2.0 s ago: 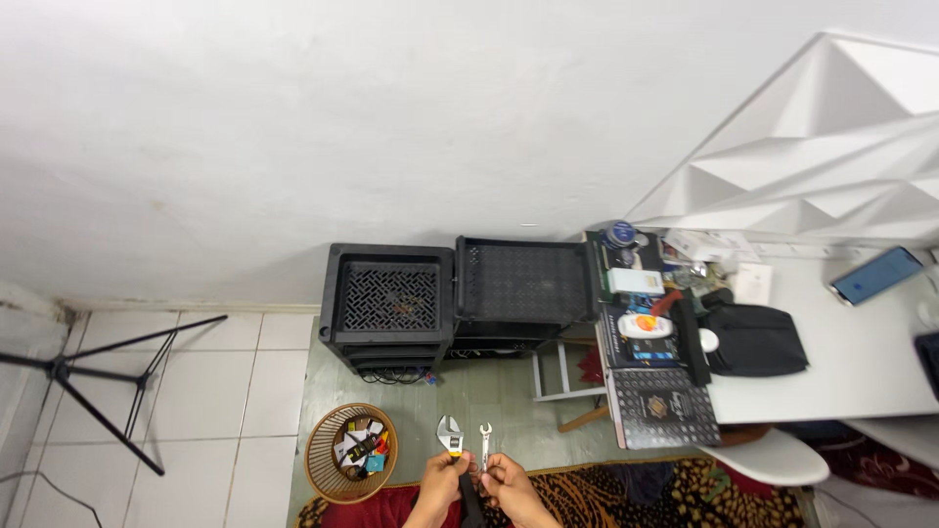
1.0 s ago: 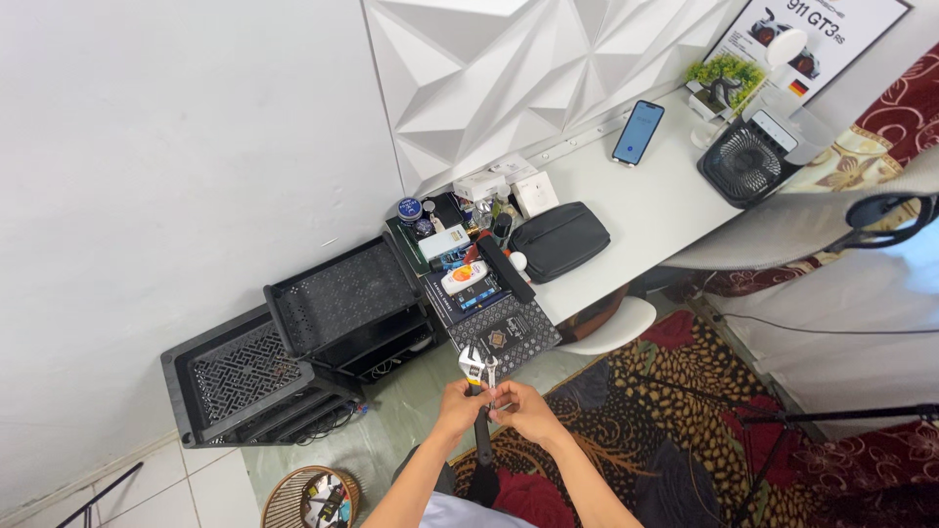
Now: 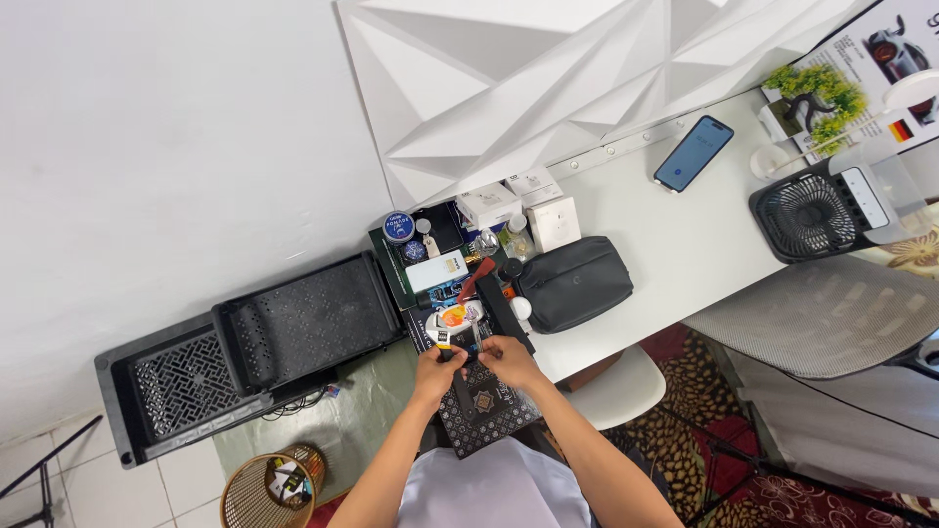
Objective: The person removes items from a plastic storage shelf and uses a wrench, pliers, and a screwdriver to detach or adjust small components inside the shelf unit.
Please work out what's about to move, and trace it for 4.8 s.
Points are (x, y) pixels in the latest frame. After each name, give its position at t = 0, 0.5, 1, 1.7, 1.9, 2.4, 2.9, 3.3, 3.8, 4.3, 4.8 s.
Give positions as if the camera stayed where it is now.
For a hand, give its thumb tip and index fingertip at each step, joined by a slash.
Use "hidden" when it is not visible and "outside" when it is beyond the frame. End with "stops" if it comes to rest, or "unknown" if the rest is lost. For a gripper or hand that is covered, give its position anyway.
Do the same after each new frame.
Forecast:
adjustable wrench with black and yellow handle: (449, 358) (474, 351) (485, 319) (471, 317) (469, 317) (482, 353) (482, 353) hidden hidden hidden hidden
left hand: (464, 354)/(463, 355) (465, 336)/(466, 342) (482, 325)/(470, 334) (475, 325)/(464, 329) (478, 324)/(468, 329) (469, 362)/(462, 357) (378, 461)/(370, 453) (289, 513)/(285, 507) (270, 518)/(267, 511) (274, 429)/(270, 425) (298, 388)/(281, 384)
right hand: (479, 357)/(483, 353) (496, 339)/(496, 327) (492, 349)/(492, 339) (489, 366)/(495, 337) (489, 364)/(495, 333) (476, 391)/(483, 353) (399, 470)/(384, 421) (320, 525)/(301, 473) (301, 519)/(289, 475) (290, 401)/(285, 385) (290, 356)/(285, 339)

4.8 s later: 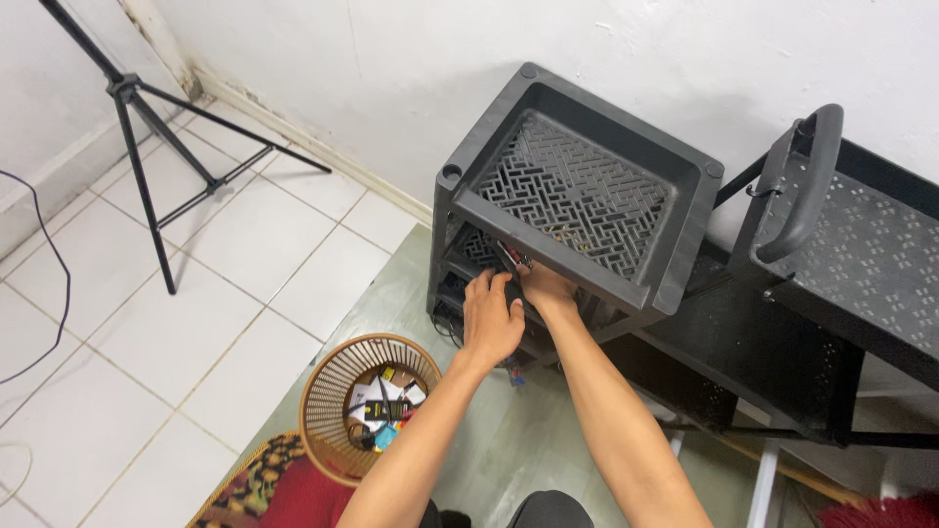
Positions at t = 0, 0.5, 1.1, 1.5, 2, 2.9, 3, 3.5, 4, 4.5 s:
dark metal pliers: hidden (500, 272) (484, 295) (486, 294) (508, 317) hidden hidden hidden hidden hidden
long gray steel wrench: hidden hidden hidden hidden (519, 288) outside outside hidden outside outside
left hand: (517, 302)/(506, 274) (505, 269)/(486, 259) (478, 268)/(484, 272) (489, 270)/(490, 270) (521, 309)/(516, 324) outside unknown
right hand: (520, 264)/(536, 242) (525, 275)/(531, 270) (505, 269)/(512, 267) (511, 261)/(525, 247) (527, 301)/(519, 311) unknown

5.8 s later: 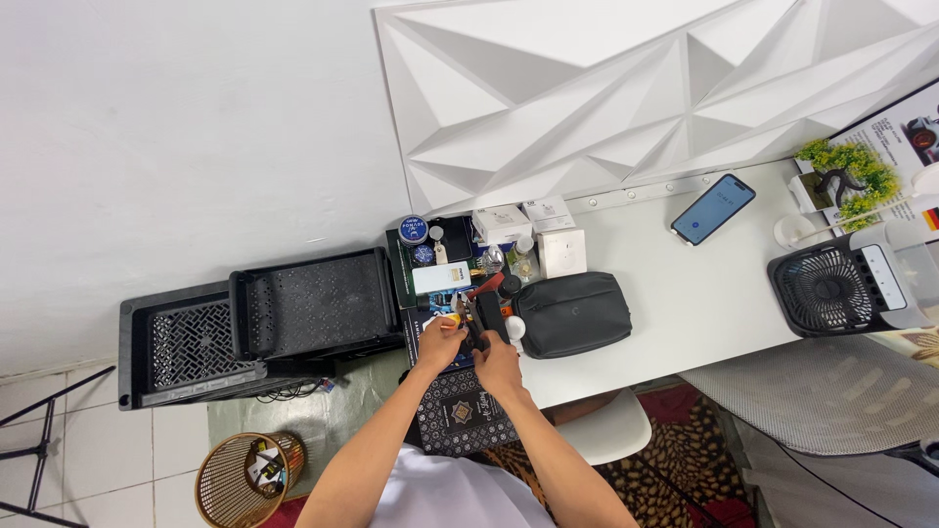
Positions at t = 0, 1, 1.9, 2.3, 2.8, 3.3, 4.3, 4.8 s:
thin silver metal tool: hidden hidden hidden hidden (281, 337) (284, 373) (280, 360) (292, 424)
orange-handled screwdriver: hidden hidden hidden hidden (275, 337) (275, 337) (271, 350) (289, 418)
left hand: (464, 333)/(452, 326) (301, 431)/(296, 426) (251, 430)/(243, 425) (274, 376)/(267, 372) (288, 366)/(286, 362) (277, 367)/(289, 360) (291, 358)/(294, 355) (303, 425)/(307, 420)
right hand: (476, 354)/(482, 338) (302, 443)/(301, 414) (273, 421)/(267, 403) (294, 340)/(298, 328) (291, 343)/(300, 339) (297, 342)/(299, 337) (290, 351)/(292, 349) (310, 432)/(312, 432)

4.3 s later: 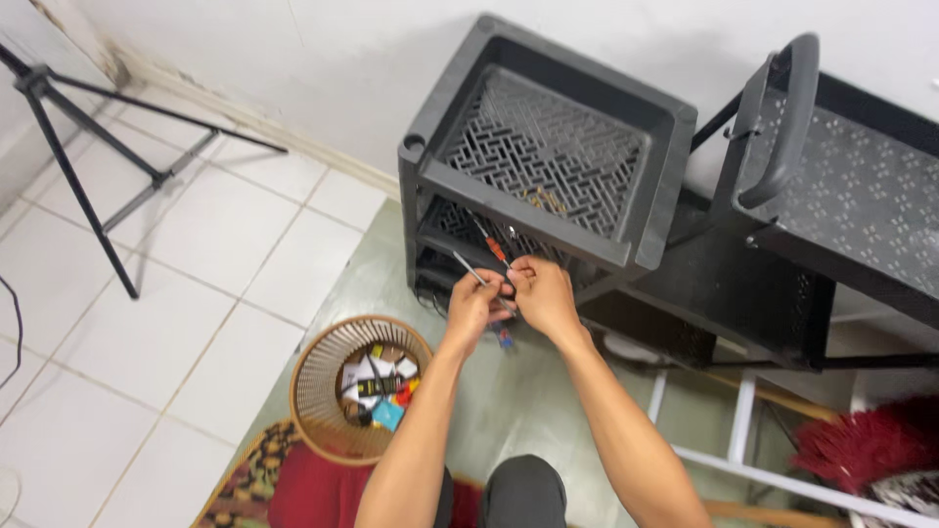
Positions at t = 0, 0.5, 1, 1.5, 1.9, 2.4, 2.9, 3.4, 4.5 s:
thin silver metal tool: (477, 276) (488, 401) outside outside outside outside outside hidden hidden
orange-handled screwdriver: (496, 249) (510, 388) outside outside outside outside outside outside outside
left hand: (494, 286)/(499, 284) (513, 420)/(514, 415) outside outside outside outside outside outside outside
right hand: (515, 273)/(516, 273) (523, 449)/(526, 451) outside outside outside outside outside outside outside

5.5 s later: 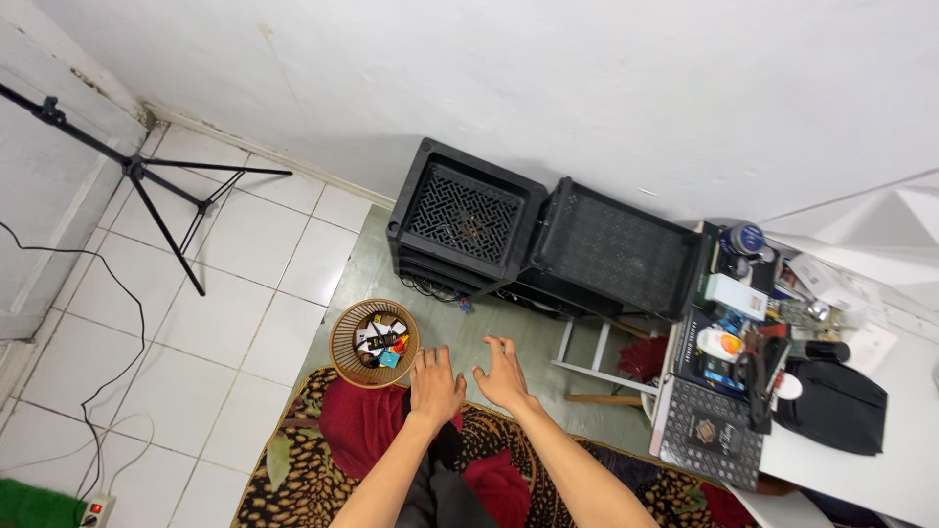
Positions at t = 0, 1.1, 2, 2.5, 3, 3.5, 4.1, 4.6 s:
dark open-end wrench: hidden hidden (450, 277) (449, 273) (456, 317) (476, 395) (607, 438) (658, 403)
claw hammer with black grip: hidden hidden hidden (471, 258) (469, 289) (505, 402) (667, 454) (763, 389)
left hand: (460, 376)/(442, 346) (461, 302)/(454, 295) (453, 286)/(458, 284) (454, 282)/(460, 279) (453, 308)/(457, 304) (488, 398)/(488, 407) (619, 430)/(619, 434) (664, 398)/(664, 402)
right hand: (476, 369)/(487, 337) (471, 268)/(474, 266) (484, 254)/(490, 236) (475, 260)/(478, 251) (477, 307)/(480, 310) (509, 423)/(512, 440) (646, 484)/(639, 481) (742, 412)/(737, 417)

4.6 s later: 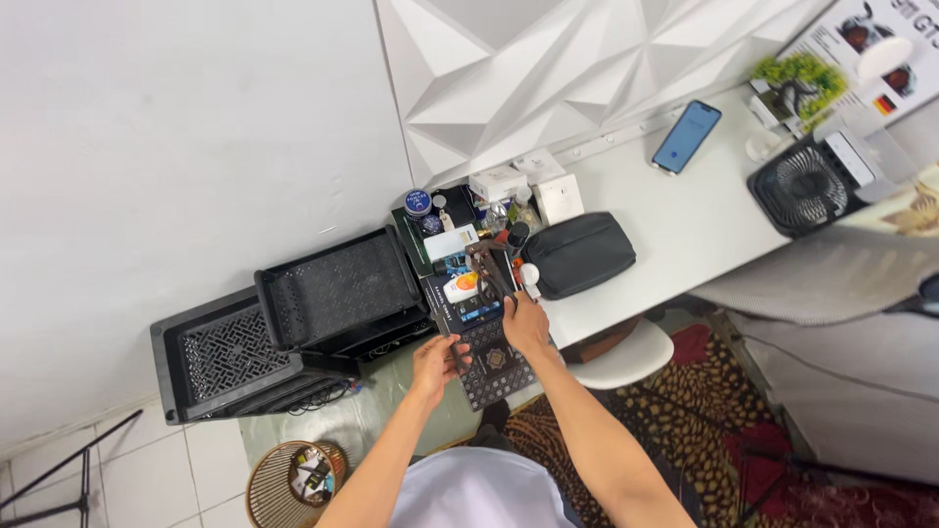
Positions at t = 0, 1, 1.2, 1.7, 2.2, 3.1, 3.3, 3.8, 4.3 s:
dark open-end wrench: (450, 349) (489, 281) (491, 280) (487, 272) hidden hidden hidden hidden hidden
left hand: (450, 343)/(457, 343) (500, 283)/(497, 287) (506, 280)/(503, 285) (497, 284)/(501, 286) (448, 328)/(447, 327) (291, 451)/(266, 447) (291, 445)/(269, 442) (321, 392)/(306, 389) (322, 379)/(313, 377)
right hand: (508, 299)/(514, 303) (499, 296)/(502, 294) (510, 289)/(511, 290) (513, 290)/(520, 283) (465, 331)/(465, 304) (314, 443)/(302, 408) (319, 431)/(309, 397) (321, 342)/(326, 333) (315, 336)/(317, 327)

